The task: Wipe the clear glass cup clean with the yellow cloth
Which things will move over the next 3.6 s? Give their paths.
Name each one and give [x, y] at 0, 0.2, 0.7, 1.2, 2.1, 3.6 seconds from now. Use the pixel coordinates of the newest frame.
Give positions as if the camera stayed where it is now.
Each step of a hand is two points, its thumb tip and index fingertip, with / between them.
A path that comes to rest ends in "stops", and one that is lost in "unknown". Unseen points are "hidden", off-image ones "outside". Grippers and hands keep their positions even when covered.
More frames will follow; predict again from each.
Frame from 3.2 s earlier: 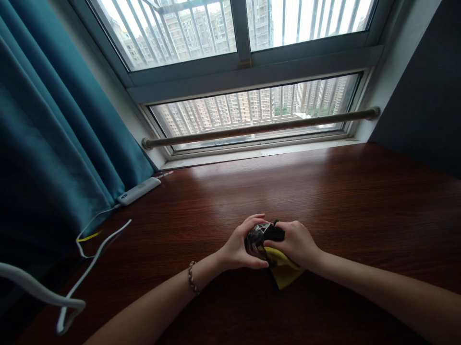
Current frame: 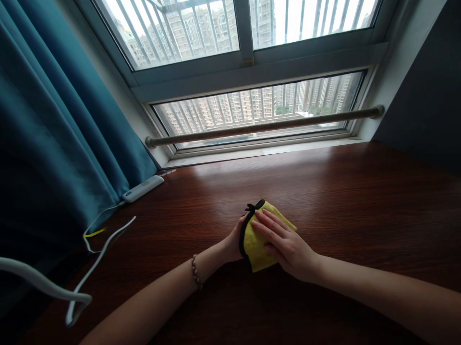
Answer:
clear glass cup: hidden [248, 217] [250, 222] [249, 223] [252, 221] [261, 233]
yellow cloth with black trim: [264, 236] [264, 236] [270, 233] [269, 233] [268, 233] [278, 235]
right hand: [267, 248]/[254, 224] [270, 234]/[260, 212] [274, 224]/[265, 220] unknown

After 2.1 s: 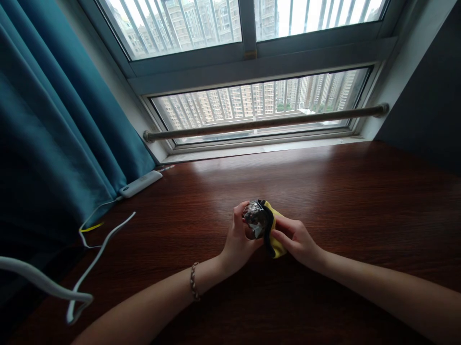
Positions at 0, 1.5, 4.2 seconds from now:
clear glass cup: [254, 218] [265, 231] [239, 209]
yellow cloth with black trim: [272, 231] [281, 233] [295, 204]
left hand: [268, 235]/[248, 205] [273, 253]/[260, 213] [236, 211]/[242, 204]
right hand: [271, 231]/[261, 221] [272, 224]/[265, 228] [320, 168]/[320, 175]

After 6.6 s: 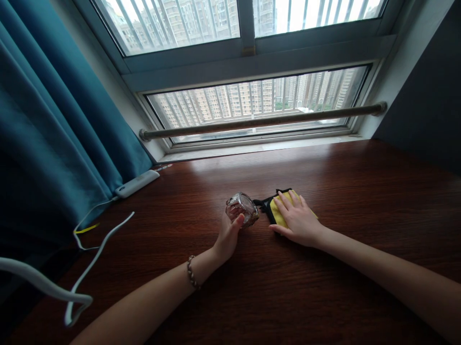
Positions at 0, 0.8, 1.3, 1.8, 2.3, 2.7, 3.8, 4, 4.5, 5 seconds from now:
clear glass cup: [242, 210] [245, 211] [253, 215] [262, 220] [268, 214] [304, 173] [395, 170] stops
left hand: [242, 212]/[245, 203] [255, 220]/[242, 200] [269, 231]/[244, 196] [271, 238]/[250, 204] [269, 236]/[249, 201] [267, 234]/[257, 206] [267, 231]/[265, 208] stops
right hand: [270, 226]/[275, 197] [273, 222]/[280, 194] [267, 251]/[262, 208] [269, 224]/[268, 202] [277, 209]/[271, 207] [312, 172]/[308, 172] [407, 163]/[406, 169] [404, 165]/[404, 169] [407, 167]/[407, 170] [407, 167]/[408, 169]

